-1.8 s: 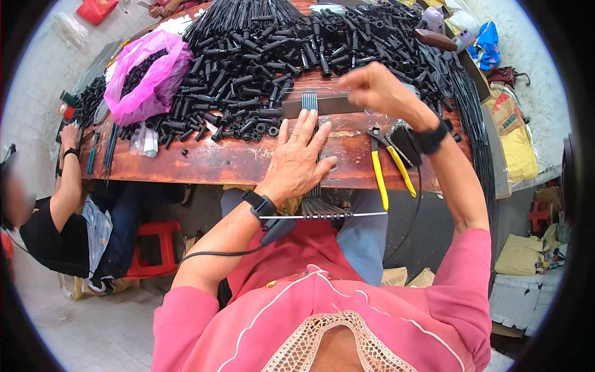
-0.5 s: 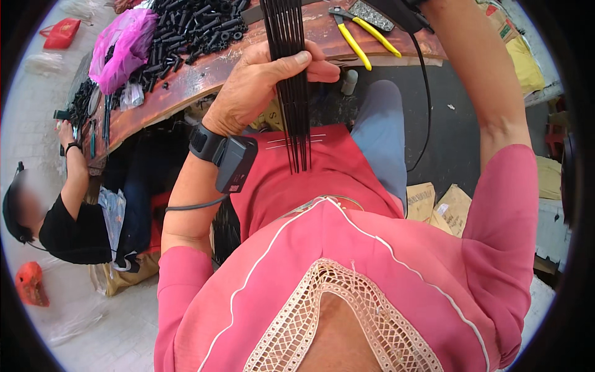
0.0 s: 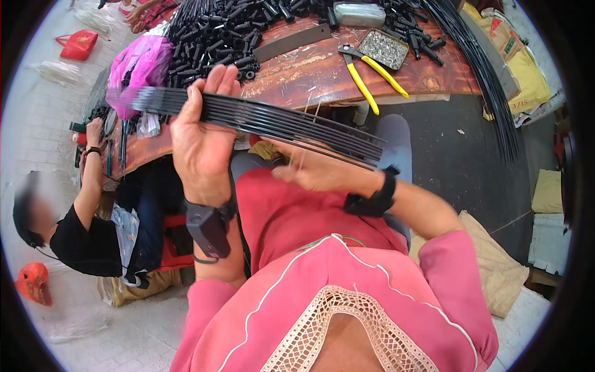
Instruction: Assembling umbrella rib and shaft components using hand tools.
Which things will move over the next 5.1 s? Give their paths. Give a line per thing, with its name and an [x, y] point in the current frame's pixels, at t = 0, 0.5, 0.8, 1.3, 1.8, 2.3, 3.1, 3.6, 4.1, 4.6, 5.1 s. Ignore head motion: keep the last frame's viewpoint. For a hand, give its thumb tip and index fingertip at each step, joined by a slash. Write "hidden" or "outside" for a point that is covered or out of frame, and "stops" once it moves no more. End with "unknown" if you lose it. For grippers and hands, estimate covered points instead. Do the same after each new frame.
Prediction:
bundle of black umbrella ribs: [256, 118] [280, 93] [331, 71] [289, 117] [265, 138] [296, 192] [299, 175] [300, 165] stops
left hand: [188, 87]/[201, 80] [264, 90]/[288, 78] [286, 171]/[301, 182] [193, 73]/[227, 60] [219, 55]/[244, 52] [264, 134]/[272, 131] [252, 111]/[257, 109] [265, 115]/[272, 114] [207, 78]/[204, 80] [208, 80]/[204, 83] [192, 96]/[193, 83]
right hand: [276, 171]/[267, 139] [295, 79]/[291, 73] [347, 17]/[340, 22] [290, 162]/[285, 155] [282, 141]/[269, 145] [269, 159]/[277, 173] [278, 142]/[277, 155] [284, 134]/[280, 146] stops

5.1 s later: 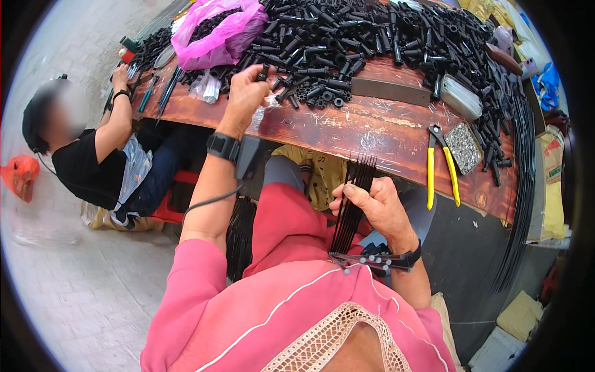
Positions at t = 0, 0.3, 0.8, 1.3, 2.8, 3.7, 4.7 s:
long black plastic umbrella runner: [263, 73] [277, 85] [302, 107] [319, 126] [309, 131] [311, 138] [316, 148]
short black plastic umbrella notch: hidden [289, 95] [325, 118] [341, 139] [344, 140] [342, 135] [347, 148]
left hand: [270, 85]/[276, 71] [289, 103]/[291, 90] [319, 115]/[325, 103] [334, 133]/[340, 120] [327, 142]/[343, 119] [339, 138]/[336, 133] [335, 146]/[344, 144]
right hand: [347, 187]/[338, 196] [346, 186]/[338, 194] [347, 186]/[337, 197] [346, 184]/[336, 194] [343, 181]/[334, 191] [346, 169]/[347, 180] [350, 176]/[346, 177]

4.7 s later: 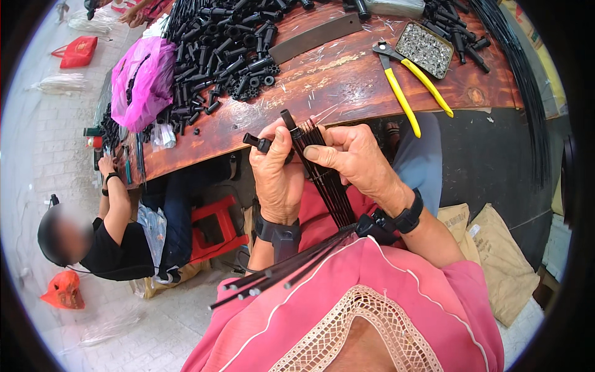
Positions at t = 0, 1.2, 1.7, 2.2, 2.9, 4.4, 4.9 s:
long black plastic umbrella runner: [260, 143] [257, 147] [265, 145] [268, 149] [267, 86] [290, 90] [293, 90]
short black plastic umbrella notch: [291, 125] [286, 125] [293, 121] [301, 119] [300, 118] [306, 118] [310, 118]
left hand: [275, 130]/[288, 121] [270, 132]/[270, 109] [284, 142]/[280, 106] [295, 143]/[279, 110] [258, 73]/[270, 69] [292, 102]/[298, 75] [290, 106]/[289, 70]
right hand: [307, 151]/[309, 152] [308, 142]/[311, 148] [304, 142]/[291, 117] [312, 140]/[299, 114] [311, 137]/[299, 128] [318, 133]/[308, 129] [320, 130]/[310, 125]

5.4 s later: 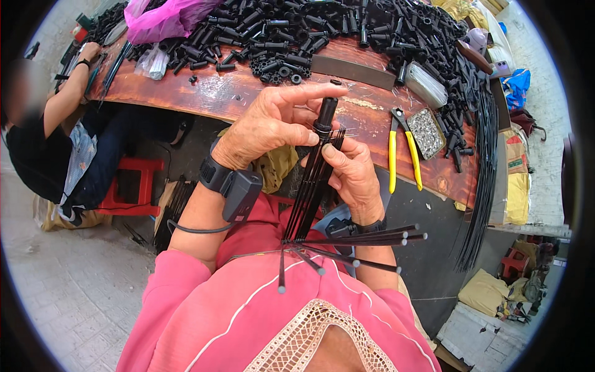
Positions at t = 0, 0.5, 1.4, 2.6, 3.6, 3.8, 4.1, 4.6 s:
bundle of black umbrella ribs: [306, 203] [308, 201] [312, 198] [314, 201] [313, 197] [317, 197] [304, 194] [281, 202]
long black plastic umbrella runner: [327, 109] [325, 109] [323, 109] [319, 110] [317, 107] [325, 106] [317, 99] [274, 104]
left hand: [317, 142]/[340, 87] [309, 135]/[338, 94] [304, 134]/[336, 96] [316, 141]/[327, 93] [307, 127]/[300, 78] [267, 114]/[286, 83] [314, 145]/[308, 126] [286, 131]/[279, 121]
right hand: [326, 147]/[316, 139] [327, 149]/[314, 140] [322, 145]/[311, 137] [323, 148]/[311, 140] [319, 147]/[308, 136] [324, 144]/[313, 133] [314, 137]/[305, 129] [277, 146]/[275, 123]

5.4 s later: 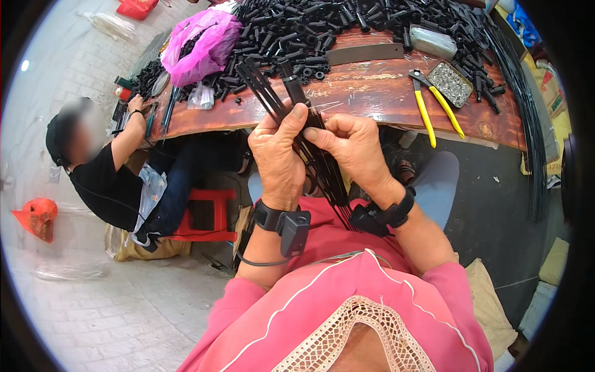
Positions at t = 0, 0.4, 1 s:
long black plastic umbrella runner: [294, 90] [290, 90] [275, 93]
left hand: [296, 106]/[298, 104] [293, 109]/[294, 100] [278, 105]/[290, 108]
right hand: [308, 134]/[317, 136] [313, 129]/[319, 143] [296, 127]/[303, 146]

